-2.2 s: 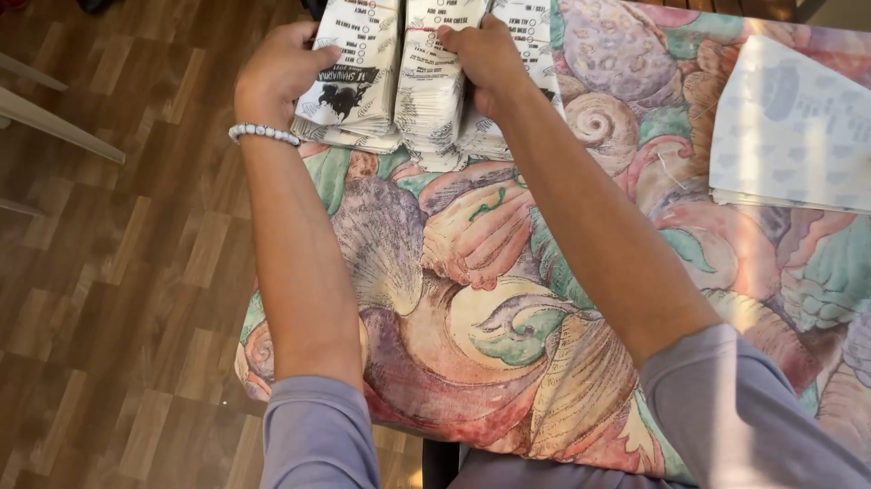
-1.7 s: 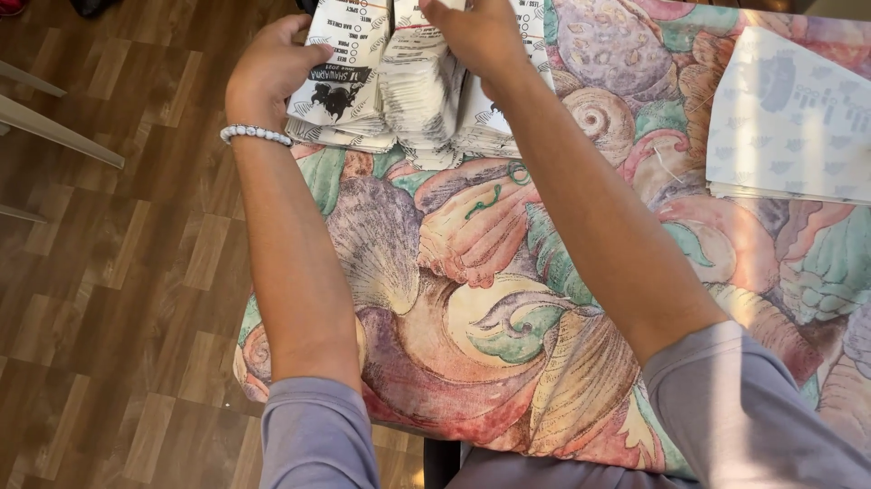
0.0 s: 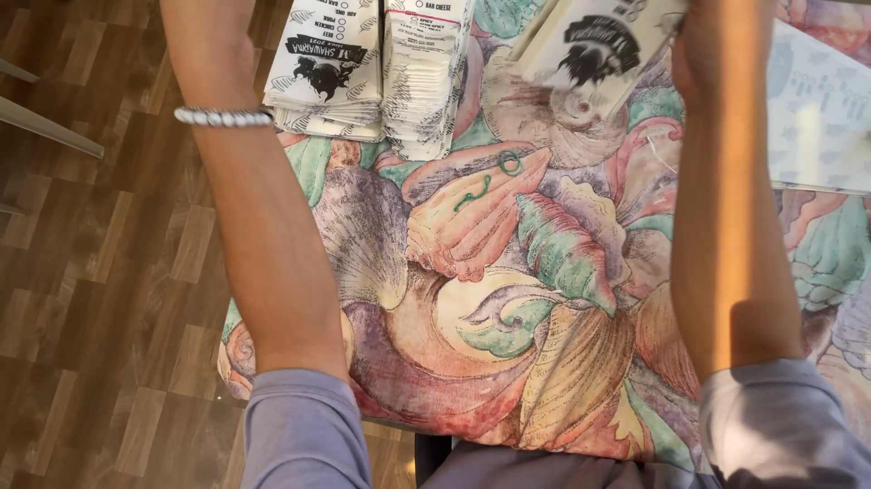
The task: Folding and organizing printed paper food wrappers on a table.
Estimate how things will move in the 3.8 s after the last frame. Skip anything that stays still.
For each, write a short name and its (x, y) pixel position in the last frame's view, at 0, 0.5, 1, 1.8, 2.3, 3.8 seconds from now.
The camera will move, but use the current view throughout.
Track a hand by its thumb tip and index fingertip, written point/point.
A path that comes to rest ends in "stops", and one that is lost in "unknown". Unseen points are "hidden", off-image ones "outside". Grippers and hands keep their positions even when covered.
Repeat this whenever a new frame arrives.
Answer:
stack of folded printed wrappers: (606, 34) (655, 47) (687, 69) (702, 80) (684, 109) (668, 234)
right hand: outside (652, 77)/outside (684, 86)/(708, 22) (674, 73)/(665, 41) (686, 61)/(659, 52) (655, 272)/(627, 190)

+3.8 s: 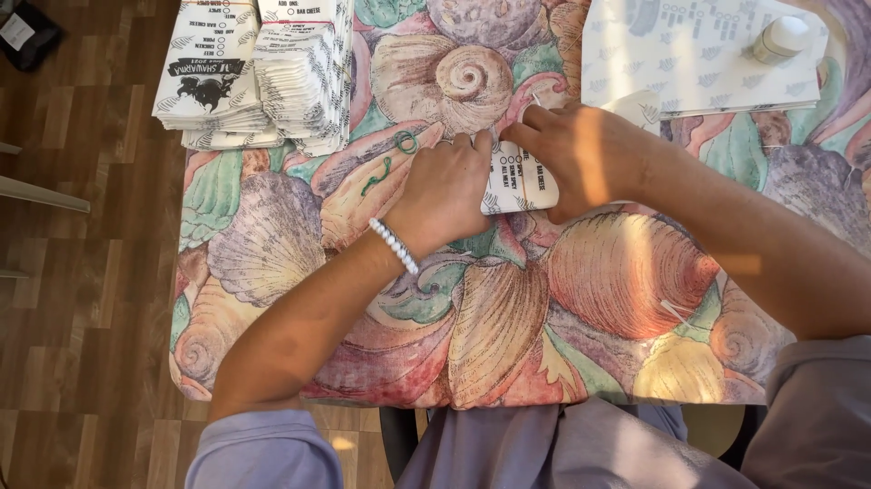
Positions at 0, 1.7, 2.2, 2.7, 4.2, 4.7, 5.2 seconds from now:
rubber-banded bundle of folded wrappers: (299, 57) (299, 57) (299, 57) (299, 57) (318, 63) (313, 55) (310, 48)
stack of folded printed wrappers: (528, 174) hidden (272, 28) stops

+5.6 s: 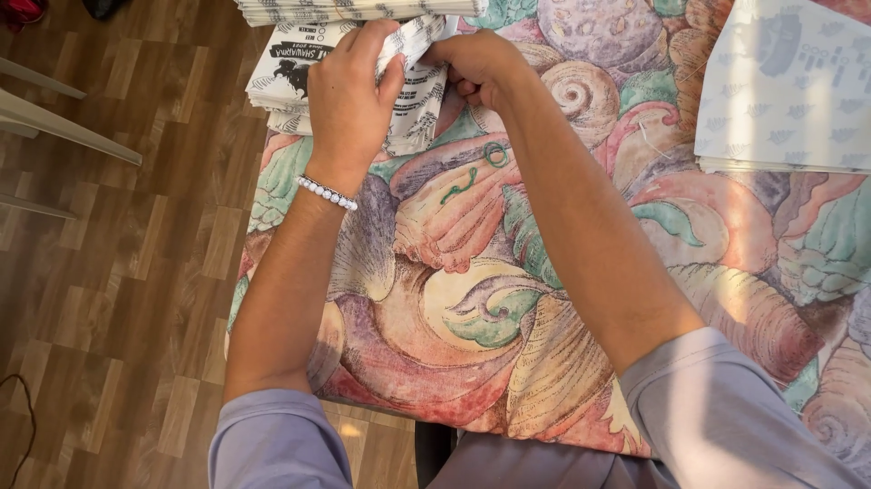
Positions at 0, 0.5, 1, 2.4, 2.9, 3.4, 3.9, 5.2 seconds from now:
rubber-banded bundle of folded wrappers: (412, 43) (415, 49) (418, 62) (418, 70) stops
single printed wrapper sheet: (789, 84) (789, 84) (789, 84) (789, 84) (789, 84) (789, 84) (789, 84) (825, 78)
left hand: (395, 53)/(393, 27) (405, 73)/(405, 39) (403, 79)/(404, 43) (853, 188)/(853, 180) outside (731, 171)/(739, 69) (732, 157)/(754, 69) (743, 156)/(719, 163)
right hand: (427, 61)/(447, 59) (428, 65)/(446, 68) (452, 81)/(445, 84) outside outside outside outside (787, 140)/(787, 143)

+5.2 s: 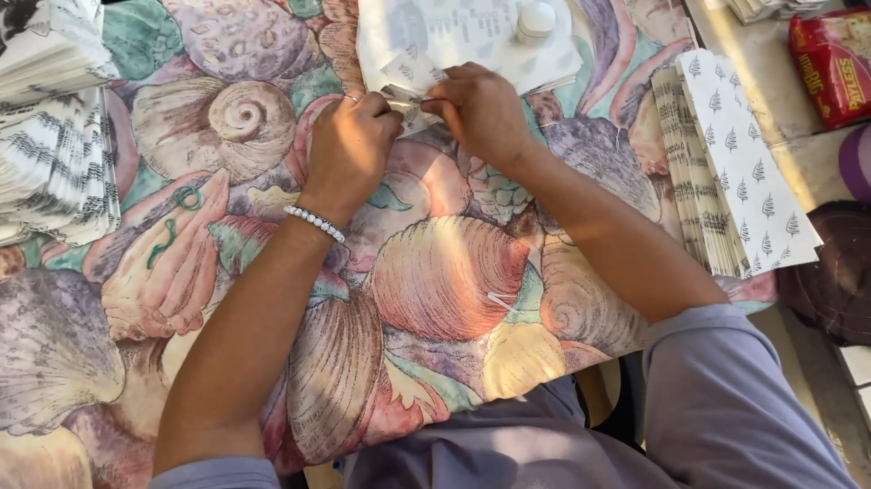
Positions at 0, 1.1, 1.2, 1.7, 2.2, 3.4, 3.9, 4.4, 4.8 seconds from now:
single printed wrapper sheet: (460, 38) (463, 38) (462, 36) (465, 42) (449, 62) (320, 128) (344, 126) (357, 128) (358, 128)
left hand: (391, 129)/(375, 142) (384, 121)/(379, 139) (391, 106)/(391, 121) (421, 86)/(402, 77) (401, 23)/(397, 44) (220, 132)/(201, 155) (237, 161)/(238, 151) (224, 161)/(230, 188) (236, 170)/(236, 198)
right hand: (423, 103)/(428, 106) (435, 87)/(442, 85) (431, 104)/(438, 94) (437, 81)/(446, 40) (487, 36)/(512, 1) (451, 135)/(479, 54) (450, 142)/(470, 66) (461, 134)/(481, 66) (464, 138)/(489, 72)

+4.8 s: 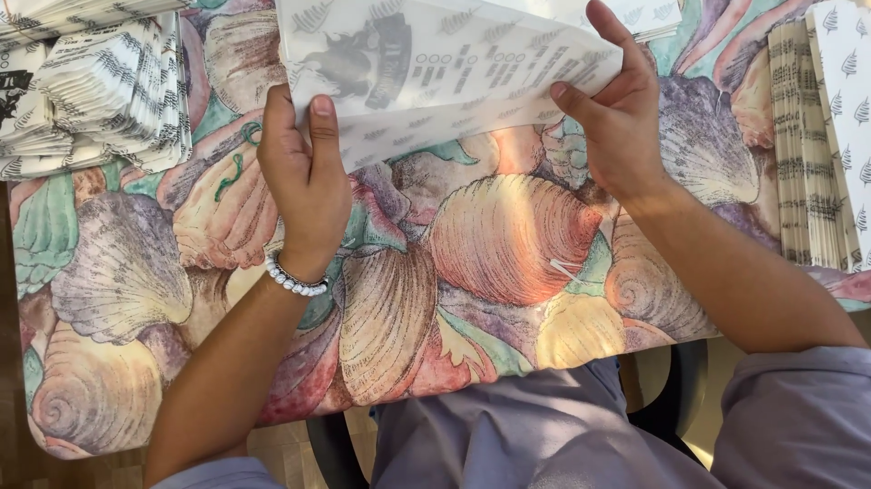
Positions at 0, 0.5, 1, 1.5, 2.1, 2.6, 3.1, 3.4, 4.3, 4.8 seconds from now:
single printed wrapper sheet: (435, 71) (440, 80) (451, 87) (445, 92) (449, 86) (438, 101) (472, 139) (502, 244) stops
left hand: (320, 99)/(316, 130) (321, 93)/(322, 118) (333, 107)/(334, 107) (328, 110)/(332, 111) (332, 107)/(336, 124) (329, 114)/(338, 112) (367, 149)/(370, 165) (403, 171)/(399, 141) (419, 169)/(420, 179) (404, 176)/(412, 181)
right hand: (551, 87)/(591, 11) (558, 88)/(592, 13) (553, 93)/(582, 21) (541, 100)/(554, 56) (534, 104)/(541, 74) (467, 40)/outside (494, 29)/(503, 34) (486, 159)/(484, 157) (496, 166)/(499, 173) (504, 171)/(453, 161)

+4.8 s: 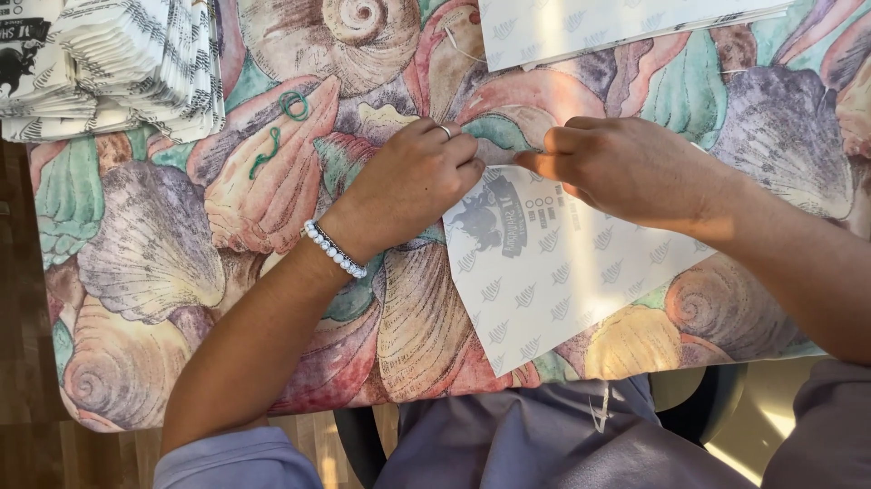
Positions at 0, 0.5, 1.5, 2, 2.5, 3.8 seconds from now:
left hand: (458, 165)/(466, 172) (459, 181)/(448, 193) (489, 217)/(510, 167) (494, 222)/(508, 164) (492, 225)/(523, 171) (546, 210)/(569, 160)
right hand: (570, 166)/(514, 152) (583, 155)/(492, 153) (662, 157)/(604, 151) (687, 178)/(610, 152) (656, 182)/(597, 165) (664, 184)/(659, 174)

